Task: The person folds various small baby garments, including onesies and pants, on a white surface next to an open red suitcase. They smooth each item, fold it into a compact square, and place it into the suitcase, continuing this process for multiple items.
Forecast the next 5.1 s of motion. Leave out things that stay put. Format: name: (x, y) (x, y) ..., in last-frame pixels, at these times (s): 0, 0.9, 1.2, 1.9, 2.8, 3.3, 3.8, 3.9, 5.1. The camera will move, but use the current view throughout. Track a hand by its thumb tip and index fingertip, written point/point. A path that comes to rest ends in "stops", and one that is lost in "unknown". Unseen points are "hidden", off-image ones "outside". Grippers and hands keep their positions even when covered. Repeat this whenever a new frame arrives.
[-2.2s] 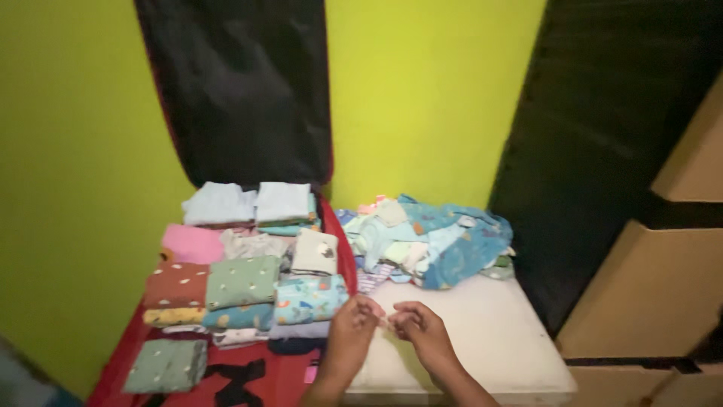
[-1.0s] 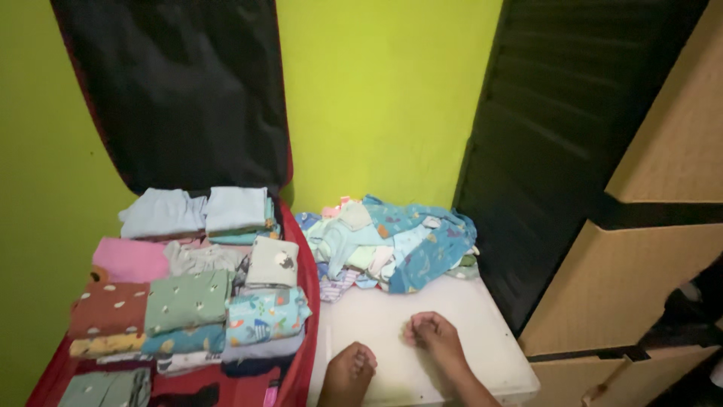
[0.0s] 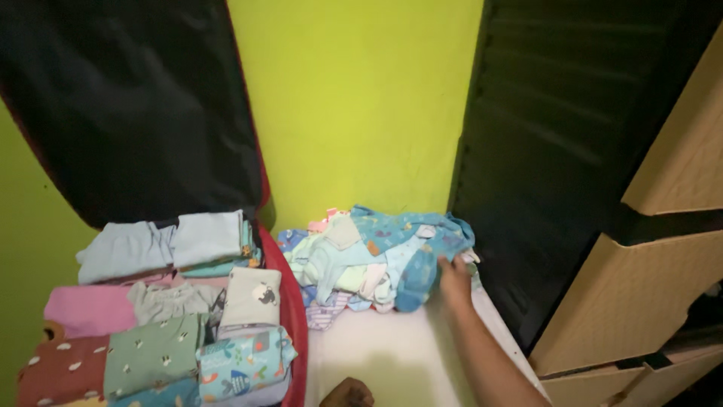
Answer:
blue patterned long-sleeve baby shirt: (420, 251) (381, 346) (392, 331) (386, 310) (370, 376) outside outside outside outside
left hand: (371, 383)/(372, 387) (366, 401)/(370, 393) (358, 386)/(362, 365) (369, 396)/(353, 362) outside/(362, 359) (340, 397)/(351, 383) outside/(313, 386) outside/(305, 387) (465, 394)/(462, 385)
right hand: (441, 257)/(440, 253) (395, 353)/(387, 326) outside/(376, 406) (411, 302)/(403, 304) (387, 314)/(382, 300) outside/(435, 373) (430, 372)/(426, 361) (447, 358)/(440, 344) (539, 211)/(543, 200)

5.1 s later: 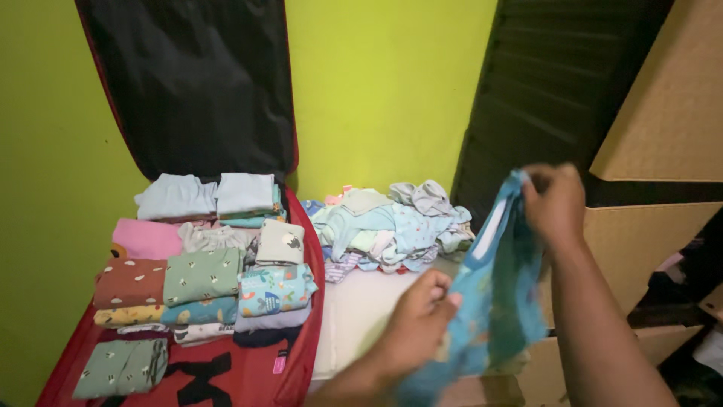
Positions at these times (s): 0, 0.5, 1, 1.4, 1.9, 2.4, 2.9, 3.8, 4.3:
blue patterned long-sleeve baby shirt: (491, 305) (413, 319) (400, 325) (400, 321) (416, 311) (405, 316) stops
left hand: (457, 302)/(454, 299) (367, 340)/(371, 329) (384, 359)/(380, 336) (390, 346)/(381, 317) (387, 341)/(378, 304) (392, 342)/(372, 302) (386, 339)/(371, 302) (352, 399)/(358, 386) (343, 350)/(344, 337)
right hand: (523, 179)/(527, 171) (369, 255)/(364, 245) (419, 293)/(425, 274) (452, 286)/(455, 284) (366, 317)/(365, 297) (423, 317)/(434, 291) (444, 315)/(458, 287) (496, 377)/(489, 362) (491, 342)/(494, 336)

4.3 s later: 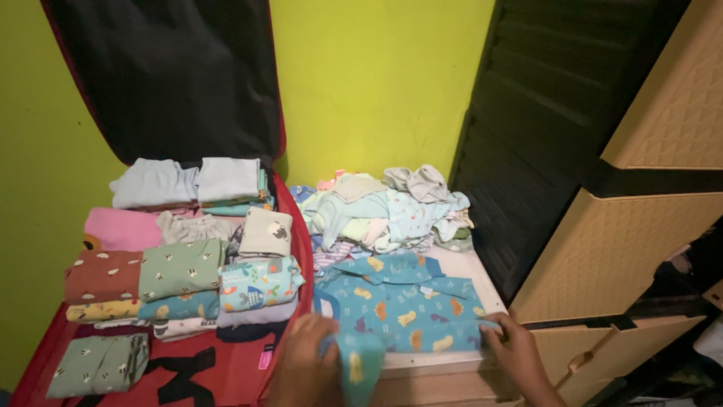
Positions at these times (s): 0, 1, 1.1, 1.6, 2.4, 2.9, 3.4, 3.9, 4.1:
blue patterned long-sleeve baby shirt: (398, 310) (396, 298) (397, 299) (389, 304) (390, 300) (390, 297) (398, 295) (400, 296) (405, 300)
left hand: (331, 344)/(332, 330) (337, 319)/(331, 312) (339, 325)/(332, 321) (337, 336)/(335, 319) (340, 336)/(338, 315) (342, 337)/(338, 316) (339, 338)/(337, 318) (333, 335)/(336, 318) (331, 335)/(332, 313)
right hand: (484, 329)/(487, 323) (369, 354)/(386, 339) (351, 369)/(368, 348) (383, 261)/(382, 258) (431, 332)/(443, 297) (419, 302)/(429, 284) (352, 276)/(353, 269) (349, 267)/(348, 265) (370, 257)/(367, 255)

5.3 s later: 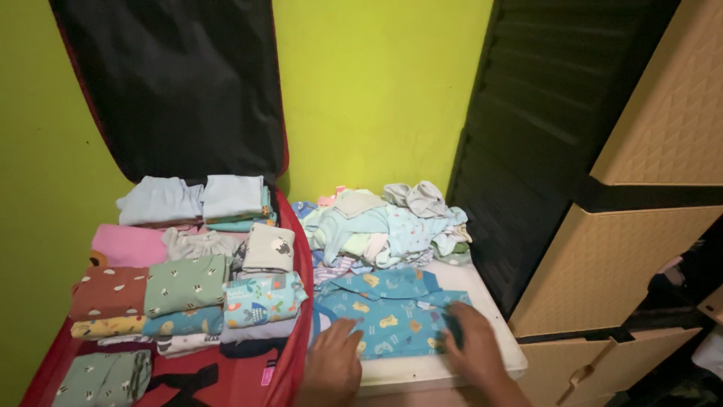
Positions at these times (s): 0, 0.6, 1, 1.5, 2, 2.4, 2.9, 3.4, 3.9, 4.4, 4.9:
blue patterned long-sleeve baby shirt: (398, 317) (400, 309) (397, 315) (396, 328) (395, 333) (396, 318) (400, 324) (403, 325) (394, 331) (402, 328) (405, 329)
left hand: (353, 356)/(359, 334) (373, 356)/(374, 324) (374, 358)/(373, 324) (377, 364)/(368, 336) (337, 301)/(342, 286) (339, 275)/(335, 272) (335, 306)/(337, 304) (353, 352)/(348, 325) (344, 349)/(341, 331) (332, 354)/(337, 333) (333, 341)/(335, 330)
right hand: (447, 332)/(453, 309) (360, 357)/(362, 320) (413, 346)/(429, 309) (419, 348)/(429, 324) (444, 304)/(440, 295) (451, 278)/(449, 275) (467, 294)/(468, 287) (471, 312)/(469, 297) (398, 296)/(401, 283) (378, 394)/(370, 387) (335, 347)/(339, 320)

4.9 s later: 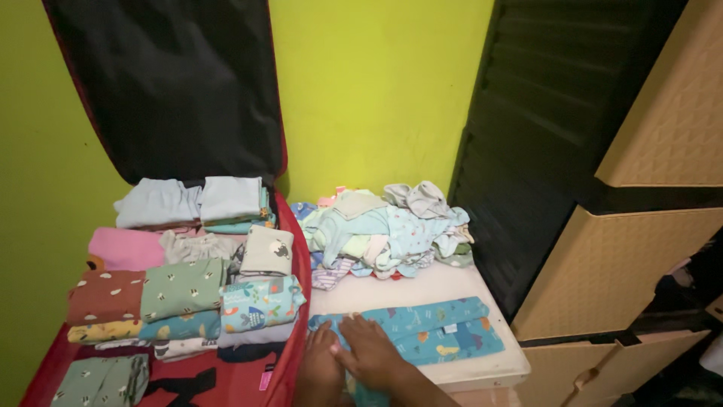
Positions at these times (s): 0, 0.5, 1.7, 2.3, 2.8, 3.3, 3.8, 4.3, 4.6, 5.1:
blue patterned long-sleeve baby shirt: (407, 333) (400, 338) (406, 337) (405, 336) (406, 336) (422, 332) (408, 335) (388, 334) (389, 338) (382, 339)
left hand: (334, 344)/(335, 333) (330, 355)/(335, 339) (334, 356)/(335, 342) (336, 334)/(338, 323) (346, 307)/(339, 303) (396, 342)/(396, 311) (391, 341)/(378, 304) (428, 387)/(435, 368) (415, 387)/(419, 374) (401, 401)/(405, 382)
right hand: (335, 351)/(340, 323) (444, 325)/(463, 299) (368, 369)/(371, 366) (457, 302)/(465, 302) (468, 311)/(471, 312) (375, 342)/(376, 315) (432, 321)/(439, 298) (439, 349)/(443, 336) (454, 371)/(438, 366) (454, 399)/(427, 364)

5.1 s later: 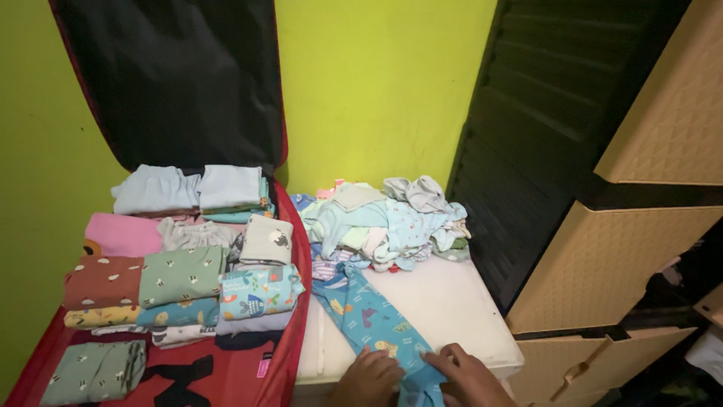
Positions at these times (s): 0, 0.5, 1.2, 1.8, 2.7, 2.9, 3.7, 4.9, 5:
blue patterned long-sleeve baby shirt: (378, 331) (374, 333) (364, 326) (365, 329) (364, 330) (368, 331) (373, 321) (375, 341) (377, 343)
left hand: (395, 392)/(400, 373) (377, 391)/(385, 370) (373, 350)/(365, 348) (361, 363)/(355, 334) (370, 385)/(372, 359) (367, 382)/(368, 361) (357, 324)/(348, 327) (362, 372)/(369, 343) (362, 379)/(364, 348)
right hand: (447, 390)/(422, 356) (425, 389)/(415, 362) (393, 323)/(386, 336) (392, 336)/(402, 343) (394, 385)/(392, 349) (406, 387)/(393, 355) (390, 321)/(399, 333) (401, 385)/(386, 343) (403, 383)/(389, 346)

